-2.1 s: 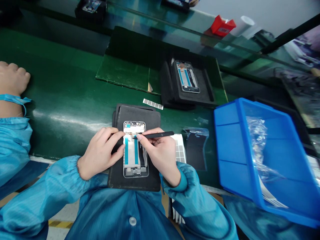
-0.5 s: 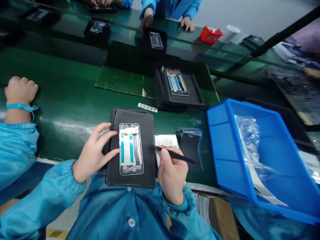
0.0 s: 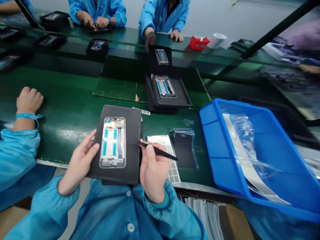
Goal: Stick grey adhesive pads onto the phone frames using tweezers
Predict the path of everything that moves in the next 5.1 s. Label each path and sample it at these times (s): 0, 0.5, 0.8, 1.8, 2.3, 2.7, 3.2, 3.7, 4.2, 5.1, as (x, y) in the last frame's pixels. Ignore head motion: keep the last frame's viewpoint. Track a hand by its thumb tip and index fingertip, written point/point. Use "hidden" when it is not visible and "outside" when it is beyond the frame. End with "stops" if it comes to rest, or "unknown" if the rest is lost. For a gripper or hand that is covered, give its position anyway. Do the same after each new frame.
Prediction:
black tweezers: (158, 151) (182, 158) (187, 159) (181, 155) (184, 156) (188, 165) (157, 153) (147, 143) (133, 130) (133, 131)
flat black tray with phone frame: (115, 144) (72, 119) (75, 124) hidden hidden hidden hidden hidden hidden hidden
small grey adhesive pad: hidden hidden hidden hidden (164, 156) (155, 163) (130, 156) (125, 147) (117, 137) (116, 137)
left hand: (99, 142)/(95, 129) (61, 119)/(56, 111) (139, 151)/(142, 147) (155, 149)/(160, 150) (155, 150)/(160, 150) (153, 161)/(152, 161) (127, 154)/(128, 157) (111, 142)/(114, 139) (111, 146)/(112, 136) (112, 146)/(112, 136)
right hand: (151, 145)/(152, 145) (172, 151)/(173, 151) (176, 157)/(178, 153) (169, 153)/(169, 152) (171, 155)/(173, 153) (166, 163)/(170, 160) (139, 155)/(142, 151) (132, 143)/(135, 142) (121, 132)/(124, 133) (120, 133)/(123, 134)

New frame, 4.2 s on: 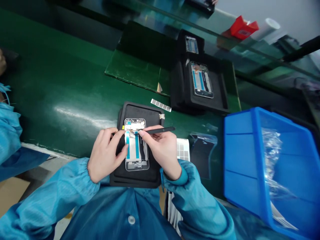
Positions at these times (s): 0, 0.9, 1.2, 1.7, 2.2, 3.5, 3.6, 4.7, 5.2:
black tweezers: (157, 131) (154, 132) (154, 132) (154, 132) (154, 133) (174, 149) (182, 154) (179, 173) (213, 180)
black tray with phone frame: (137, 144) (137, 144) (137, 144) (137, 144) (137, 144) (137, 144) (137, 144) (128, 137) (79, 96)
left hand: (124, 144)/(125, 132) (125, 144)/(126, 131) (125, 144)/(126, 131) (125, 144)/(125, 131) (126, 145)/(131, 133) (127, 152)/(132, 138) (129, 151)/(132, 135) (107, 144)/(102, 129) (89, 98)/(81, 79)
right hand: (139, 130)/(142, 131) (139, 131)/(141, 132) (138, 131)/(140, 132) (138, 131)/(140, 133) (138, 131)/(140, 133) (156, 143)/(158, 142) (164, 147)/(166, 146) (165, 167)/(165, 164) (197, 173)/(196, 169)

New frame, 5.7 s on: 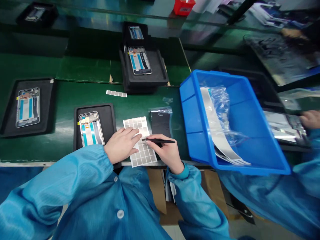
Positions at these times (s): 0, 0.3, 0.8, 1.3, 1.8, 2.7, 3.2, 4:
black tweezers: (159, 141) (158, 140) (158, 141) (164, 150) (142, 147) (107, 120) (104, 119) (103, 119)
small grey adhesive pad: hidden hidden hidden (136, 148) (117, 148) (88, 128) (87, 125) (86, 125)
left hand: (137, 149)/(141, 135) (137, 150)/(142, 136) (137, 150)/(142, 136) (137, 151)/(137, 145) (115, 144)/(115, 148) (81, 136)/(83, 131) (82, 136)/(83, 128) (83, 136)/(83, 128)
right hand: (147, 141)/(147, 138) (145, 141)/(146, 138) (145, 141)/(146, 138) (147, 149)/(150, 146) (126, 148)/(129, 144) (92, 122)/(98, 122) (90, 121)/(95, 122) (90, 121)/(94, 121)

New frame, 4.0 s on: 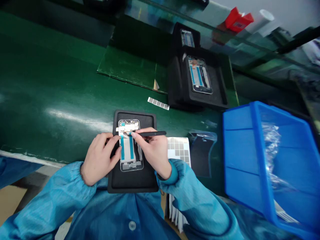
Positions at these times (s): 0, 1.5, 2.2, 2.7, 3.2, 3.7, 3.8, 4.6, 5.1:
black tweezers: (149, 134) (147, 134) (163, 148) (166, 160) (231, 202) (274, 195) (274, 182) (264, 170) (277, 169)
left hand: (118, 146)/(120, 137) (119, 146)/(120, 137) (122, 146)/(128, 135) (120, 154)/(127, 140) (186, 150)/(187, 140) (219, 142)/(218, 139) (223, 143)/(221, 140) (231, 147)/(222, 143) (221, 139)/(225, 128)
right hand: (133, 133)/(134, 133) (133, 133)/(134, 133) (145, 144)/(147, 143) (149, 156)/(150, 153) (212, 191)/(211, 188) (252, 177)/(255, 174) (258, 169)/(260, 166) (247, 156)/(248, 154) (260, 153)/(257, 151)

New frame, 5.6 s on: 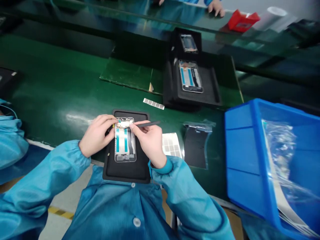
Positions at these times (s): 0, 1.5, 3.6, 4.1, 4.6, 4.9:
black tweezers: (146, 124) (137, 124) (226, 138) (257, 148) (234, 188) (235, 189)
stack of black trays with phone frames: (192, 81) (192, 81) (193, 81) (195, 78) (127, 137) (126, 143)
left hand: (115, 127)/(119, 122) (115, 133)/(120, 126) (182, 84)/(173, 90) (183, 78)/(181, 83) (116, 153)/(113, 141) (111, 161)/(105, 143)
right hand: (129, 125)/(131, 125) (125, 123)/(127, 124) (207, 132)/(201, 132) (241, 139)/(230, 137) (215, 177)/(211, 174) (215, 179)/(212, 176)

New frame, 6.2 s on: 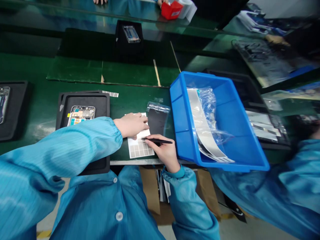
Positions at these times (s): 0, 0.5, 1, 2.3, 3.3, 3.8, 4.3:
black tweezers: (158, 141) (157, 141) (166, 149) (101, 114) (95, 112) stops
small grey adhesive pad: hidden hidden (134, 147) (79, 120) (75, 119) stops
left hand: (134, 136)/(146, 130) (134, 137)/(146, 129) (130, 141)/(134, 137) (83, 155)/(83, 149) (71, 134)/(71, 122) stops
right hand: (146, 140)/(146, 138) (146, 140)/(147, 138) (145, 146)/(148, 144) (83, 116)/(90, 117) (80, 115)/(83, 117) stops

